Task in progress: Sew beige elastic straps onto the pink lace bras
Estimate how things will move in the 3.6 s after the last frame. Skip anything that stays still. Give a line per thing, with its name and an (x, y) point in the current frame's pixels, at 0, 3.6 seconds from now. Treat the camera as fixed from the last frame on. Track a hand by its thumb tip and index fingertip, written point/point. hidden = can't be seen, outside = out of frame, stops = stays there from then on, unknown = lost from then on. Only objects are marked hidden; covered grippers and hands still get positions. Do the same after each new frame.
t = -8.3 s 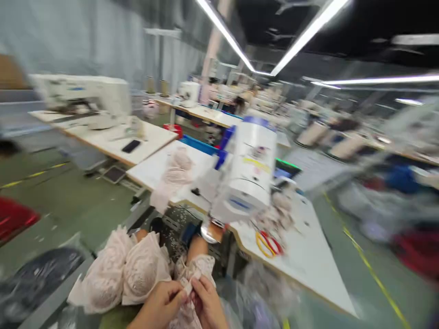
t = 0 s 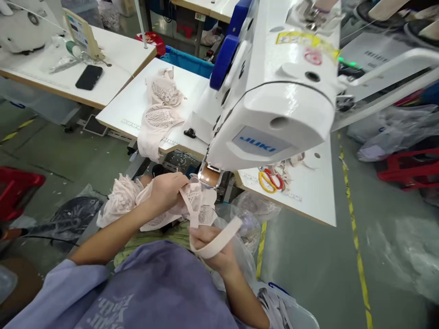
pink lace bra: (192, 203) (157, 207)
beige elastic strap: (216, 242) (125, 209)
left hand: (188, 185)/(184, 189) (112, 207)/(102, 206)
right hand: (191, 244)/(185, 240) (205, 200)/(204, 202)

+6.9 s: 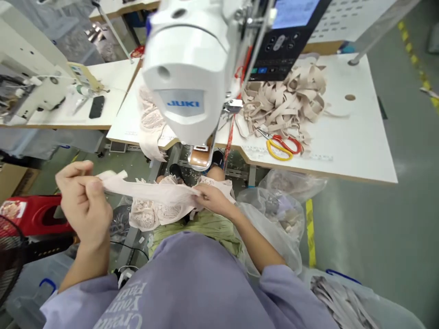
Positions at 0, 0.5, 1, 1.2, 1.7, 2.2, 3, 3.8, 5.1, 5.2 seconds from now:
pink lace bra: (175, 196) (152, 219) (193, 219) (190, 217) (186, 203) (186, 200) (184, 203) (186, 201) (184, 213) (181, 218)
beige elastic strap: (117, 181) (198, 185) (246, 187) (260, 188) (204, 189) (250, 185) (255, 184) (246, 192) hidden hidden
left hand: (106, 183)/(112, 192) (99, 219)/(98, 221) (163, 213)/(166, 221) (158, 208)/(160, 216) (162, 183)/(168, 181) (150, 190)/(153, 187) (148, 196)/(150, 192) unknown

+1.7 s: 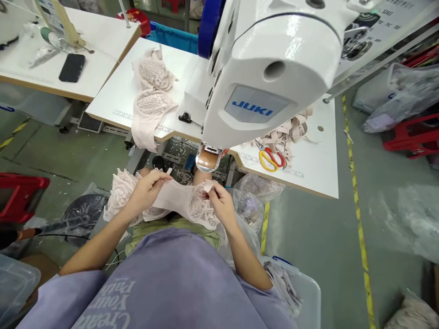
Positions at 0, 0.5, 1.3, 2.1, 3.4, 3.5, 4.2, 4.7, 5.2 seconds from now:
pink lace bra: (189, 202) (186, 199) (181, 201) (185, 199) (194, 215) (190, 220) (207, 209) (205, 201) (211, 197)
beige elastic strap: (208, 189) (250, 190) (249, 189) (246, 196) hidden hidden hidden (207, 187) (222, 181)
left hand: (164, 179)/(170, 177) (143, 184)/(145, 180) (139, 189)/(140, 186) unknown
right hand: (210, 187)/(205, 181) (274, 177)/(266, 177) (280, 178)/(274, 179) (267, 178)/(259, 179) (191, 215)/(188, 219) (189, 215)/(188, 219) (202, 196)/(197, 195) (207, 192)/(203, 191) (215, 180)/(211, 184)

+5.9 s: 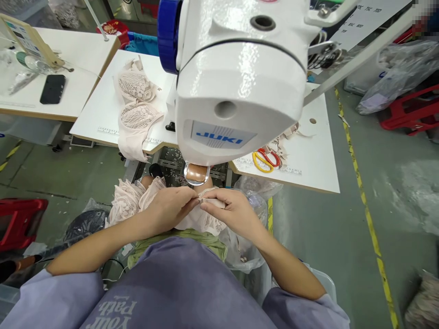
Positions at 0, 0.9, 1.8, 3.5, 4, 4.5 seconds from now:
pink lace bra: (200, 219) (196, 204) (204, 196) (202, 195) (195, 200) (159, 230)
beige elastic strap: (213, 202) hidden hidden hidden hidden (155, 188)
left hand: (196, 199)/(195, 204) (181, 182)/(191, 176) (188, 182)/(196, 175) (182, 181)/(194, 172) (187, 184)/(185, 187) (144, 204)/(145, 215)
right hand: (202, 205)/(200, 205) (201, 179)/(198, 170) (210, 170)/(208, 174) (209, 168)/(210, 171) (212, 186)/(212, 191) (154, 202)/(151, 190)

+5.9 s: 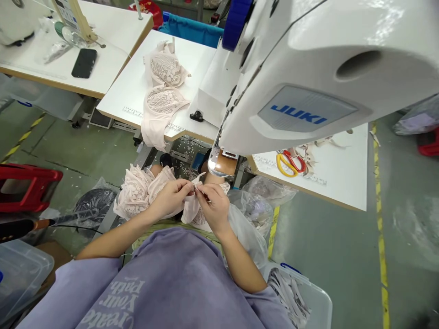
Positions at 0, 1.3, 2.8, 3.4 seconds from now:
pink lace bra: (200, 206) (206, 203) (204, 204) (210, 207)
red and yellow scissors: (289, 162) (237, 224) (217, 211) (281, 161)
left hand: (196, 182)/(194, 194) (205, 180)/(203, 191) (203, 181)/(199, 190) (198, 176)/(201, 178)
right hand: (197, 191)/(193, 188) (235, 235)/(239, 217) (215, 215)/(214, 203) (278, 162)/(281, 155)

